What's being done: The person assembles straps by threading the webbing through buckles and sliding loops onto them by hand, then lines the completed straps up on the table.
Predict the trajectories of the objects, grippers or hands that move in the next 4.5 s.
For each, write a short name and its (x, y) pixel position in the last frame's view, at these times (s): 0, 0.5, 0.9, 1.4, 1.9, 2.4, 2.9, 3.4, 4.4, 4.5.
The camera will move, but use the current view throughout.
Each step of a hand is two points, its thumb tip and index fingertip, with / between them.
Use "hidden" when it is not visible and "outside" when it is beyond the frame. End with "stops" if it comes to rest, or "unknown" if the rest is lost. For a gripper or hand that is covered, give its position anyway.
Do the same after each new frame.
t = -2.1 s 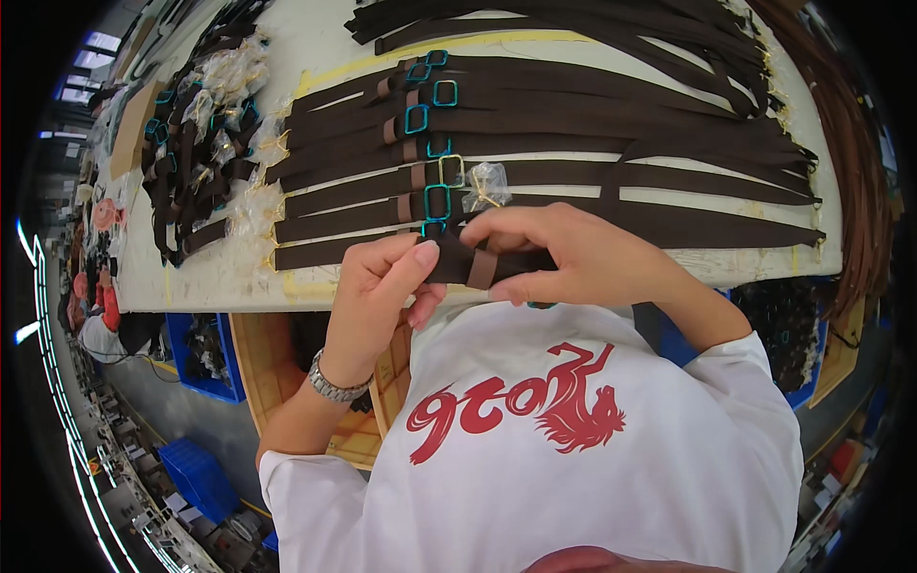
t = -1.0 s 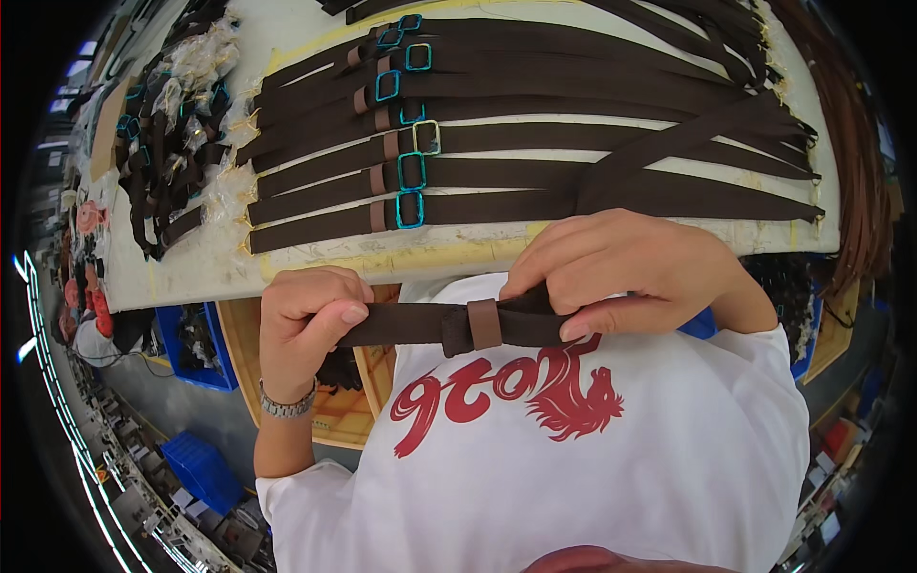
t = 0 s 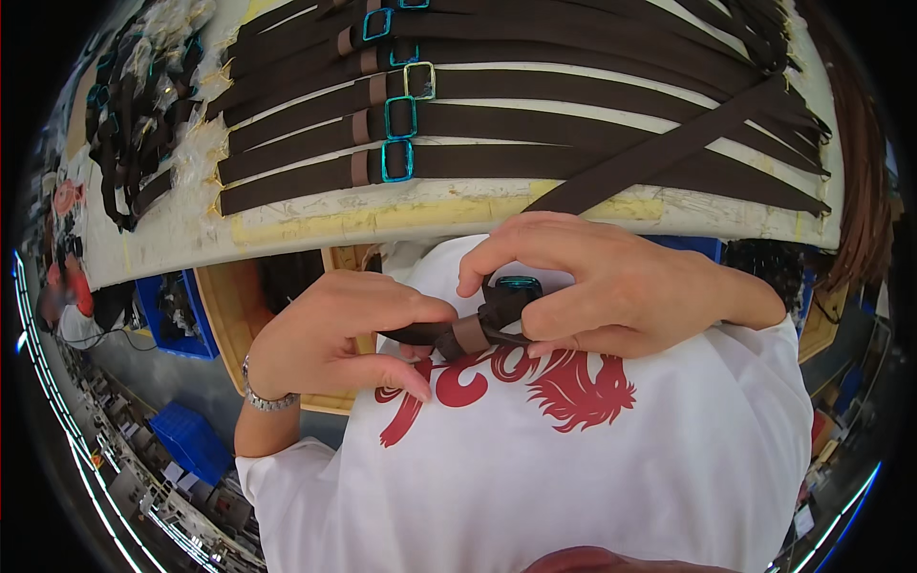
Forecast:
brown strap with teal buckle and loop: (510, 301) (518, 292) (518, 309) (493, 302) (516, 334) (544, 322) (519, 317) (619, 194) (542, 46) (542, 46)
left hand: (436, 384)/(437, 327) (470, 340)/(459, 298) (423, 349)/(437, 321) (466, 386)/(466, 270) (486, 378)/(476, 299) (450, 378)/(447, 315) (468, 355)/(448, 312) (262, 235)/(256, 241) (243, 97)/(231, 93) (259, 96)/(248, 90)
right hand: (540, 357)/(552, 336) (519, 331)/(524, 306) (537, 369)/(497, 327) (473, 345)/(510, 356) (511, 354)/(531, 375) (602, 325)/(630, 320) (514, 353)/(522, 320) (675, 209)/(677, 214) outside outside

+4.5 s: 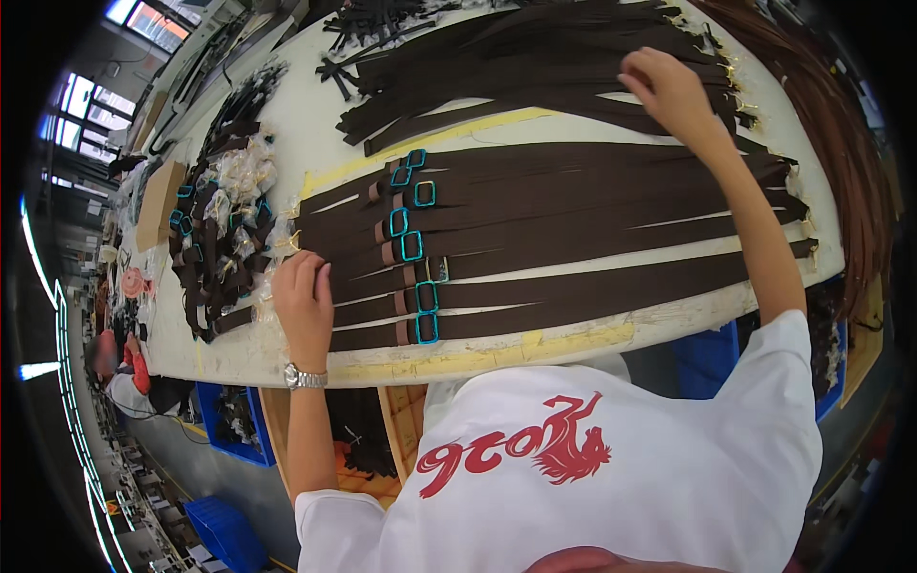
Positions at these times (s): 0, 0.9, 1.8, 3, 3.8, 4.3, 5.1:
long brown webbing strap: (573, 109) (535, 96) (569, 212) (594, 235) (572, 320) (562, 333) (576, 343)
short brown strap with teal buckle and gold clasp: hidden hidden hidden (183, 318) (363, 266) (432, 275) (436, 309)
left hand: (328, 264)/(320, 259) (471, 236)/(478, 191) (394, 231)/(430, 223) (125, 305)/(123, 288) (269, 277)/(273, 254) (425, 288)/(441, 252) (463, 315)/(466, 259)
right hand: (635, 80)/(642, 73) (500, 97)/(506, 92) (694, 109)/(695, 106) (453, 259)/(454, 291) (459, 251)/(444, 256) (458, 251)/(449, 268) (482, 295)/(481, 269)

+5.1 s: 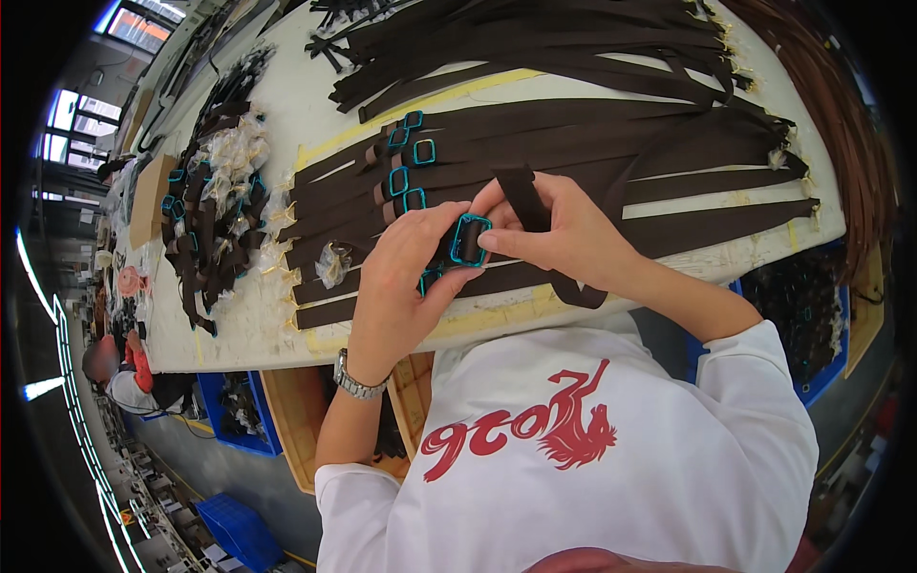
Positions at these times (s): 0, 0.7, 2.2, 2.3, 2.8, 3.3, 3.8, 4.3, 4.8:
long brown webbing strap: (585, 291) (609, 233) (595, 282) (594, 283) (597, 286) (598, 285) (575, 230) (607, 168) (529, 174)
short brown strap with teal buckle and gold clasp: (437, 261) (446, 261) (435, 334) (440, 337) (442, 344) (428, 346) (519, 337) (541, 260) (506, 220)
left hand: (466, 268)/(465, 205) (468, 271)/(460, 210) (509, 400)/(512, 340) (509, 412)/(516, 354) (512, 411)/(515, 354) (516, 402)/(516, 347) (499, 381)/(525, 292) (514, 298)/(515, 264) (209, 284)/(259, 235)
right hand: (485, 241)/(481, 217) (495, 262)/(480, 209) (523, 367)/(534, 395) (526, 382)/(545, 405) (527, 376)/(529, 402) (528, 373)/(533, 396) (524, 348)/(479, 284) (551, 282)/(507, 224) (514, 254)/(490, 221)

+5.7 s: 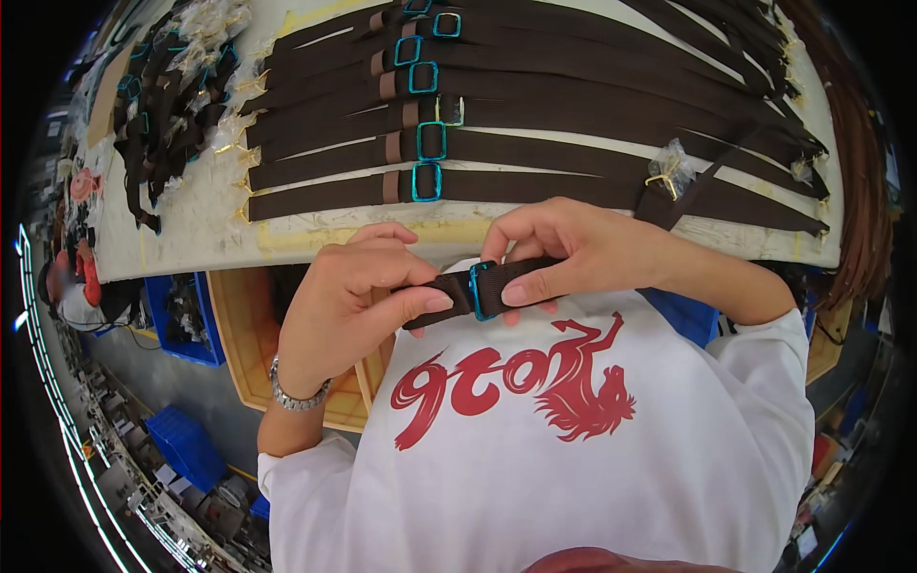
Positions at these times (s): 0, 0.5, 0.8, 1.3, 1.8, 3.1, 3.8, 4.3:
long brown webbing strap: (685, 203) (677, 207) (674, 210) (669, 218) (659, 229) (663, 228) (684, 224) (508, 218)
short brown strap with teal buckle and gold clasp: (533, 272) (535, 280) (541, 283) (549, 287) (545, 301) (568, 298) (615, 251) (552, 186)
left hand: (445, 300)/(436, 303) (455, 305)/(449, 316) (474, 310)/(469, 318) (474, 312)/(473, 322) (473, 315)/(469, 317) (492, 322)/(489, 317) (538, 291)/(527, 253) (346, 162)/(373, 207)
right hand: (511, 303)/(495, 286) (505, 305)/(491, 302) (508, 306)/(497, 305) (518, 328)/(491, 286) (511, 338)/(483, 281) (528, 337)/(510, 286) (513, 365)/(490, 306) (554, 235)/(523, 180)

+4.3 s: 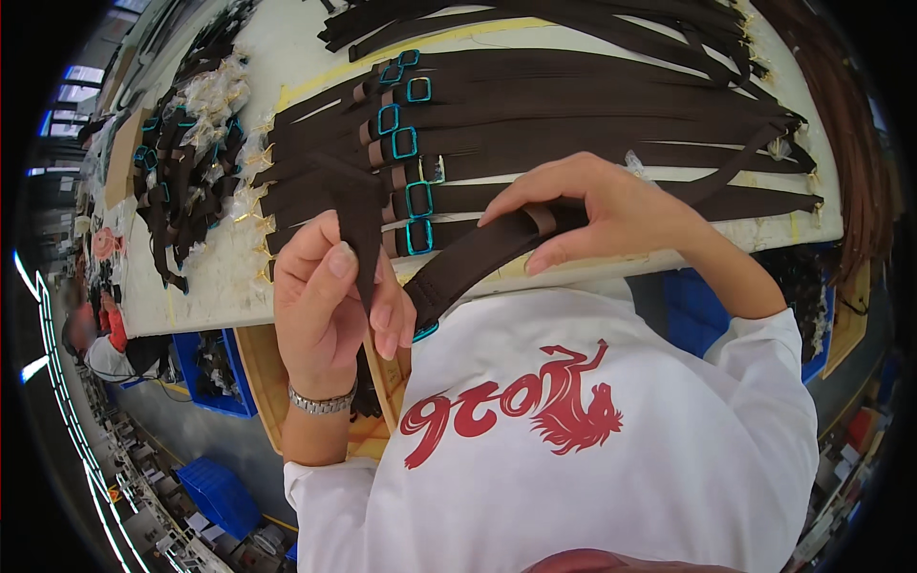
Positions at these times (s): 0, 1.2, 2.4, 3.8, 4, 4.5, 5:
long brown webbing strap: (480, 265) (510, 214) (506, 260) (546, 291) (556, 302) (550, 316) (504, 328)
short brown strap with teal buckle and gold clasp: (523, 229) (528, 164) (498, 206) (468, 264) (448, 278) (462, 295) (432, 362)
left hand: (337, 239)/(365, 271) (444, 195)/(464, 184) (492, 231)/(493, 239) (431, 260)/(417, 215) (429, 292)/(412, 262) (428, 298)/(411, 295) (362, 368)/(387, 363)
right hand: (530, 273)/(498, 227) (520, 110)/(476, 115) (483, 147)/(480, 201) (451, 231)/(447, 277) (444, 264)/(461, 311) (452, 328)/(478, 337) (498, 357)/(487, 327)

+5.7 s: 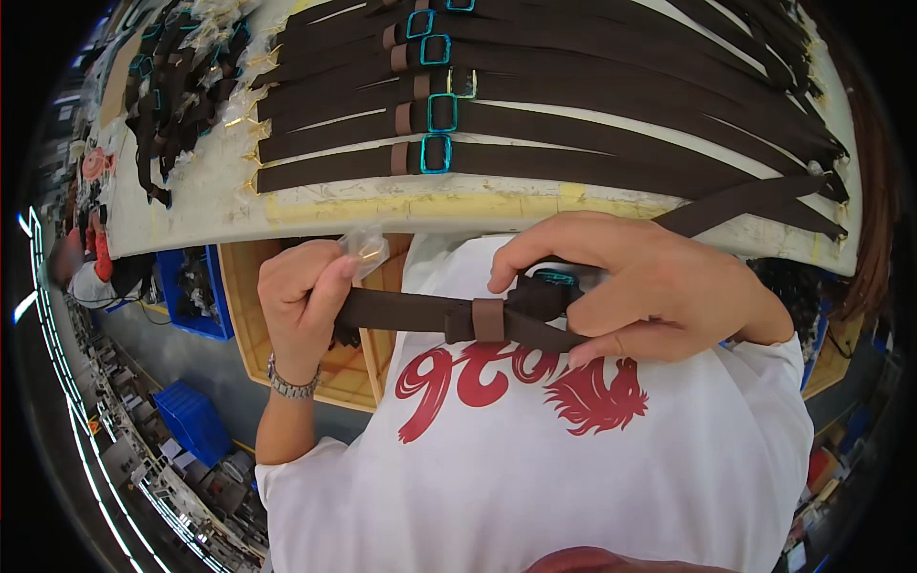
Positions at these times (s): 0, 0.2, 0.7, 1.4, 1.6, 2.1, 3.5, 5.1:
long brown webbing strap: (542, 301) (537, 315) (553, 273) (510, 297) (520, 298) (528, 315) (582, 88) (587, 52)
short brown strap with teal buckle and gold clasp: (466, 318) (472, 336) (486, 332) (415, 314) (474, 334) (461, 289) (348, 101) (313, 71)
left hand: (356, 256)/(336, 284) (409, 287)/(385, 290) (474, 345)/(477, 313) (425, 335)/(437, 253) (487, 368)/(483, 268) (464, 355)/(450, 293) (264, 111)/(240, 132) (493, 9)/outside
right hand: (579, 364)/(600, 332) (572, 381)/(587, 349) (525, 327)/(548, 315) (468, 332)/(509, 359) (479, 322)/(520, 357) (546, 330)/(585, 359) (810, 173)/(813, 185) outside

